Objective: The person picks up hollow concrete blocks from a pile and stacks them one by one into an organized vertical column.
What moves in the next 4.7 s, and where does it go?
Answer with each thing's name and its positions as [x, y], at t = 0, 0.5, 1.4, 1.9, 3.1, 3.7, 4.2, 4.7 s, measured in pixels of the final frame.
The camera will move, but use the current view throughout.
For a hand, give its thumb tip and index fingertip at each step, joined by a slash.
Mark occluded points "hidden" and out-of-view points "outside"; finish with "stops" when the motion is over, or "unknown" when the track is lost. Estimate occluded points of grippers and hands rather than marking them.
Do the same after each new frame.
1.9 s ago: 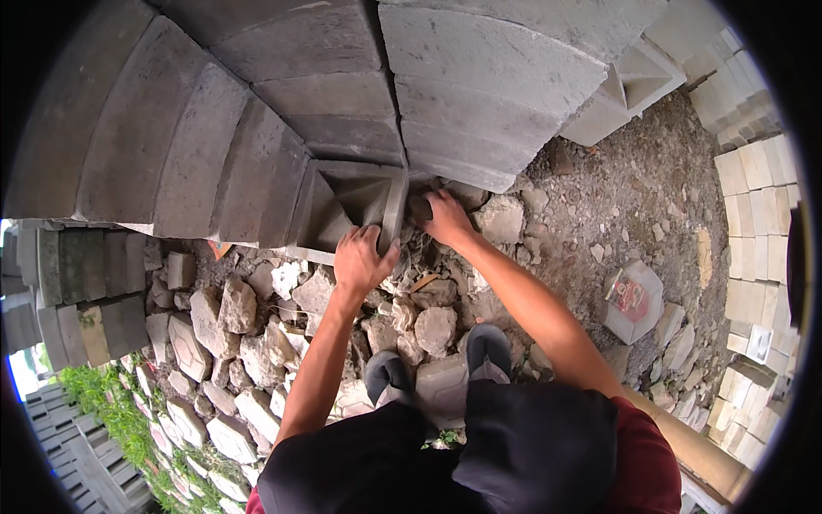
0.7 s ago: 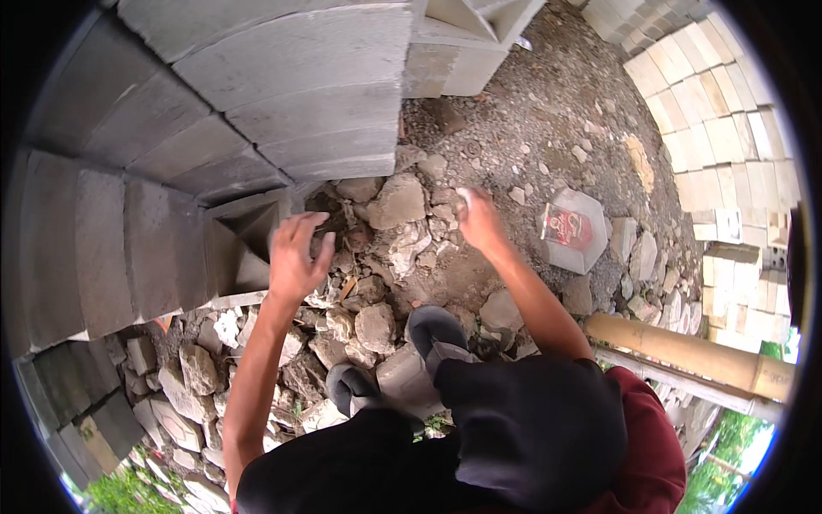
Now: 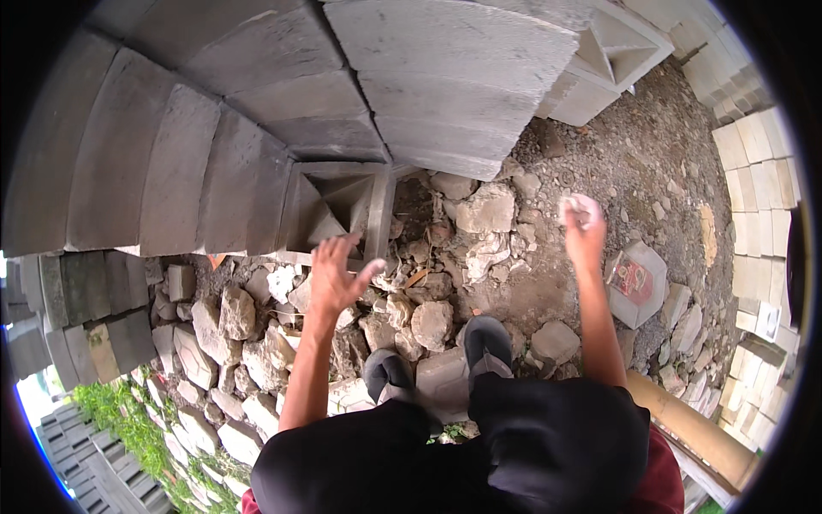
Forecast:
left hand: [383, 263]/[354, 232] [383, 264]/[366, 239] [340, 250]/[328, 230] [395, 224]/[372, 206] [390, 210]/[374, 196] [338, 231]/[331, 218] [342, 229]/[330, 211] [322, 219]/[314, 199]
right hand: [562, 207]/[568, 199] [409, 250]/[409, 238] [386, 212]/[395, 214] [417, 201]/[419, 190] [410, 197]/[413, 188] [388, 233]/[407, 204] [385, 243]/[403, 198] [341, 216]/[340, 198]

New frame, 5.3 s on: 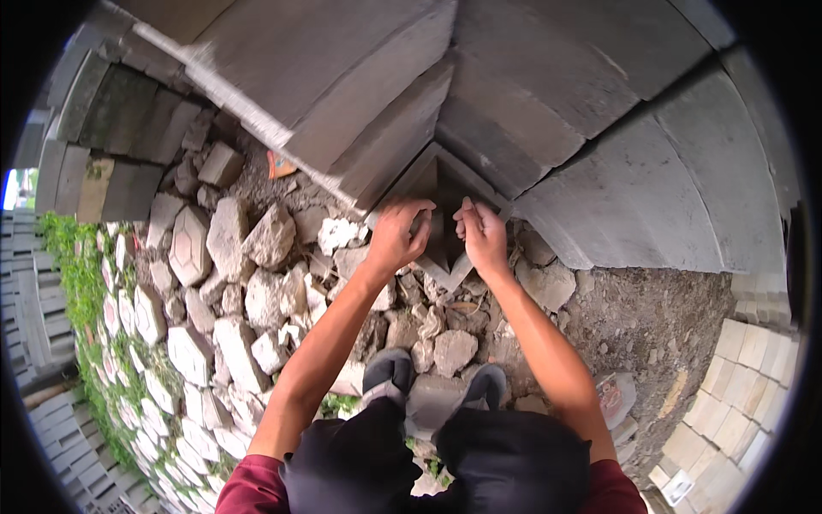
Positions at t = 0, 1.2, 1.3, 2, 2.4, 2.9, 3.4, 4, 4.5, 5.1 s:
square concrete block with triangular openings: [439, 216] [100, 457] [100, 457] hidden hidden hidden hidden hidden hidden hidden
left hand: [427, 216]/[430, 205] outside outside unknown
right hand: [467, 206]/[458, 223] [153, 483]/[159, 468] [140, 492]/[145, 478] unknown

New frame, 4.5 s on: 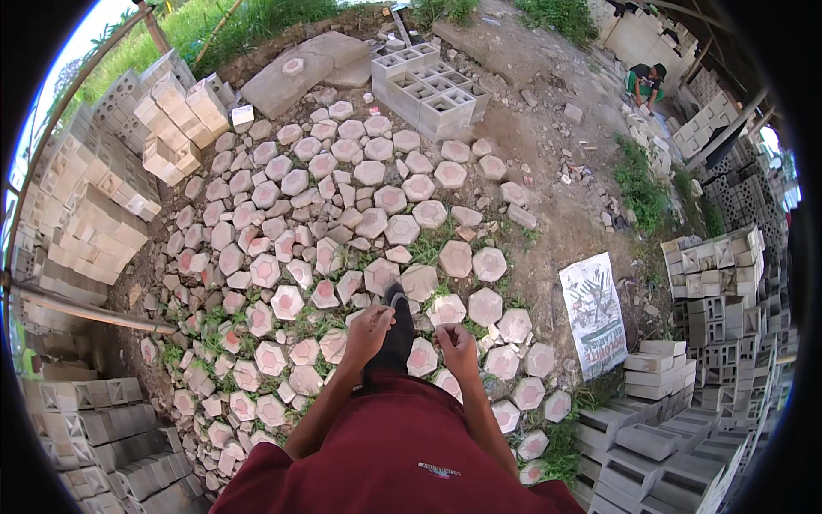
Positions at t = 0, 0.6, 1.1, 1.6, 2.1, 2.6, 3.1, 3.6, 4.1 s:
square concrete block with curved inner dividers: [388, 66] [388, 66] [388, 66] [388, 66] [388, 66] [388, 66] [392, 67] [387, 22] [377, 18]
left hand: [389, 312]/[392, 311] [370, 143]/[371, 147] [358, 82]/[358, 85] [350, 53]/[352, 56] [355, 26]/[357, 29] [371, 55]/[370, 53] [381, 66]/[380, 65] [380, 18]/[380, 24] [379, 10]/[381, 16]
right hand: [441, 329]/[439, 329] [431, 158]/[431, 165] [399, 76]/[398, 81] [392, 49]/[391, 53] [393, 34]/[393, 37] [394, 61]/[402, 66] [396, 70]/[401, 74] [386, 25]/[391, 29] [377, 10]/[377, 20]

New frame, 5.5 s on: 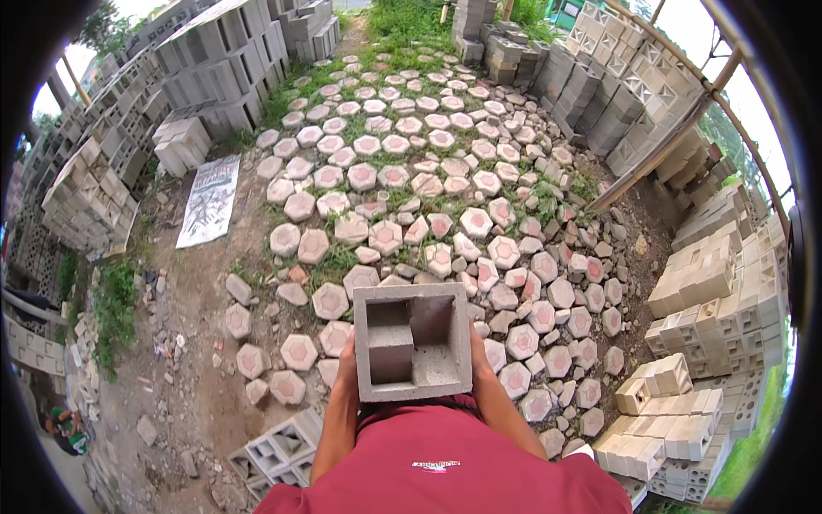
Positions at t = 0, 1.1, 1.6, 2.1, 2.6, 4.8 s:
square concrete block with curved inner dividers: [412, 342] [411, 100] [461, 75] [484, 57] [516, 56] [573, 130]
left hand: [352, 328]/[374, 323] [374, 90]/[390, 102] [434, 63]/[443, 73] [464, 45]/[469, 56] [500, 45]/[504, 53] [560, 121]/[562, 125]
right hand: [466, 313]/[445, 315] [455, 91]/[438, 106] [498, 73]/[484, 80] [512, 59]/[503, 61] [543, 61]/[534, 65] [575, 135]/[576, 138]

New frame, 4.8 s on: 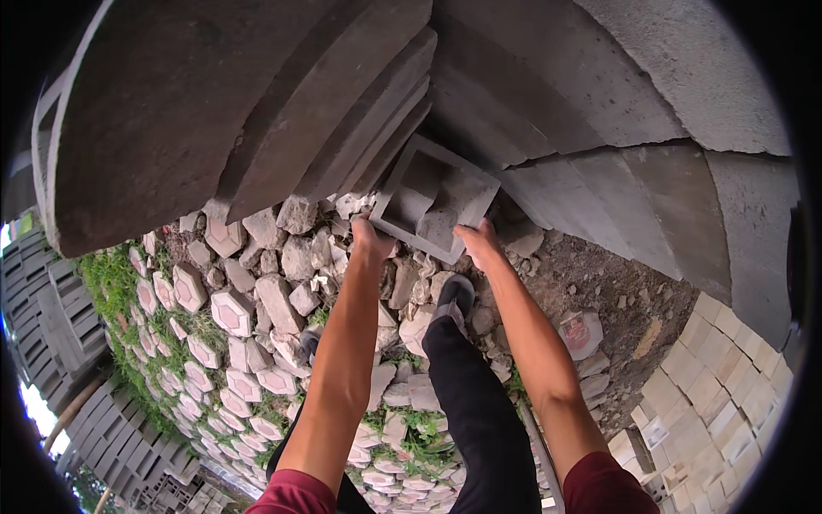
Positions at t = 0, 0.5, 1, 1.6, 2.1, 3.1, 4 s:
left hand: [369, 210]/[388, 198] [363, 195]/[384, 186] [365, 248]/[380, 241] [239, 415]/[243, 402] [226, 491]/[228, 482] outside outside
right hand: [452, 230]/[459, 223] [452, 218]/[460, 206] [456, 257]/[467, 242] [303, 374]/[314, 371] [179, 435]/[184, 429] outside outside

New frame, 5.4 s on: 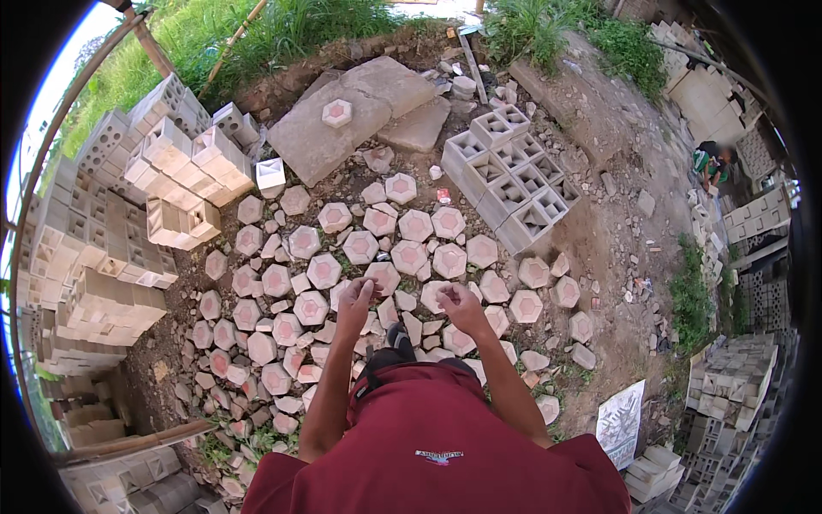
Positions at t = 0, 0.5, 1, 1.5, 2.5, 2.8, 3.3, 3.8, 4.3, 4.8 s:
left hand: [371, 280]/[379, 279] [369, 174]/[376, 178] [388, 87]/[394, 91] [432, 18]/[435, 24] [510, 28]/[512, 33] [540, 39]/[541, 43] [559, 67]/[555, 70] [535, 82]/[529, 83] [512, 110]/[506, 111] [509, 106]/[504, 107]
right hand: [442, 292]/[443, 291] [443, 190]/[442, 194] [432, 86]/[432, 89] [463, 25]/[461, 28] [530, 30]/[528, 32] [556, 37]/[554, 39] [533, 70]/[533, 74] [496, 95]/[494, 98] [491, 132]/[483, 136] [491, 134]/[485, 135]

